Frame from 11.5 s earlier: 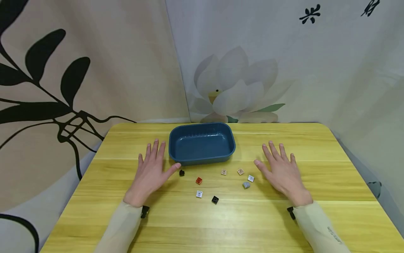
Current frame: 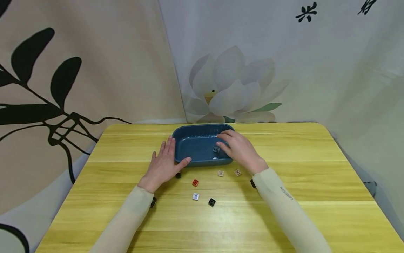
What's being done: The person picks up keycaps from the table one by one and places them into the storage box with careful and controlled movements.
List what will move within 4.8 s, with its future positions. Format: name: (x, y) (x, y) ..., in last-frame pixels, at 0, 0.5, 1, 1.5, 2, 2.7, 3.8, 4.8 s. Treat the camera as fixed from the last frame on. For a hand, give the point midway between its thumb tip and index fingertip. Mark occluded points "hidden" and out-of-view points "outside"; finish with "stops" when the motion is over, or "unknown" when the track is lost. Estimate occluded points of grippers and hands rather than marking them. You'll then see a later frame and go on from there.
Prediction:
pale pink keycap: (238, 172) (238, 172) (238, 172) hidden hidden hidden (237, 168) (216, 145)
right hand: (213, 141) (223, 151) (227, 164) (226, 175) (228, 178) (232, 178) (231, 168) (209, 145)

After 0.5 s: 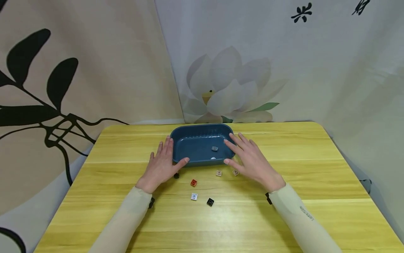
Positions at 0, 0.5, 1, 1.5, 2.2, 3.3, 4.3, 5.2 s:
pale pink keycap: (235, 172) (235, 172) hidden hidden hidden (235, 167) (213, 144) (205, 157)
right hand: (221, 150) (225, 164) (224, 174) (226, 178) (230, 177) (229, 168) (207, 145) (204, 148)

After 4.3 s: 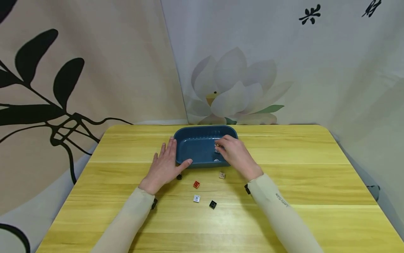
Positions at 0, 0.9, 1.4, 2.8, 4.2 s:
pale pink keycap: (217, 146) (210, 159) stops
right hand: (211, 146) (207, 150) (208, 172) (204, 209) (218, 177)

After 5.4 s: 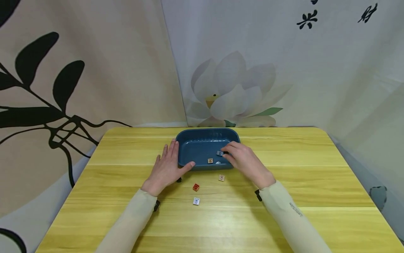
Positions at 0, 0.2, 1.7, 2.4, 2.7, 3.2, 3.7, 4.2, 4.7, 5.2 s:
black keycap: (225, 153) (222, 153) (218, 158) stops
right hand: (218, 154) (215, 154) (230, 149) unknown

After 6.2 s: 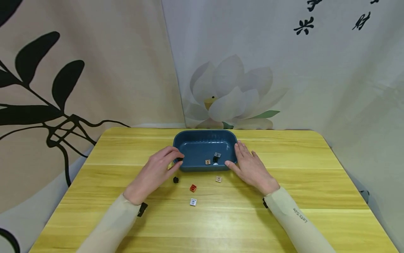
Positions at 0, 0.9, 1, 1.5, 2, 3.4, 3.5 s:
black keycap: (179, 159) (201, 147) (202, 146) (203, 148) hidden (199, 153) (199, 153)
left hand: (180, 162) (200, 149) (201, 148) (201, 149) (201, 149) (168, 151) (165, 154)

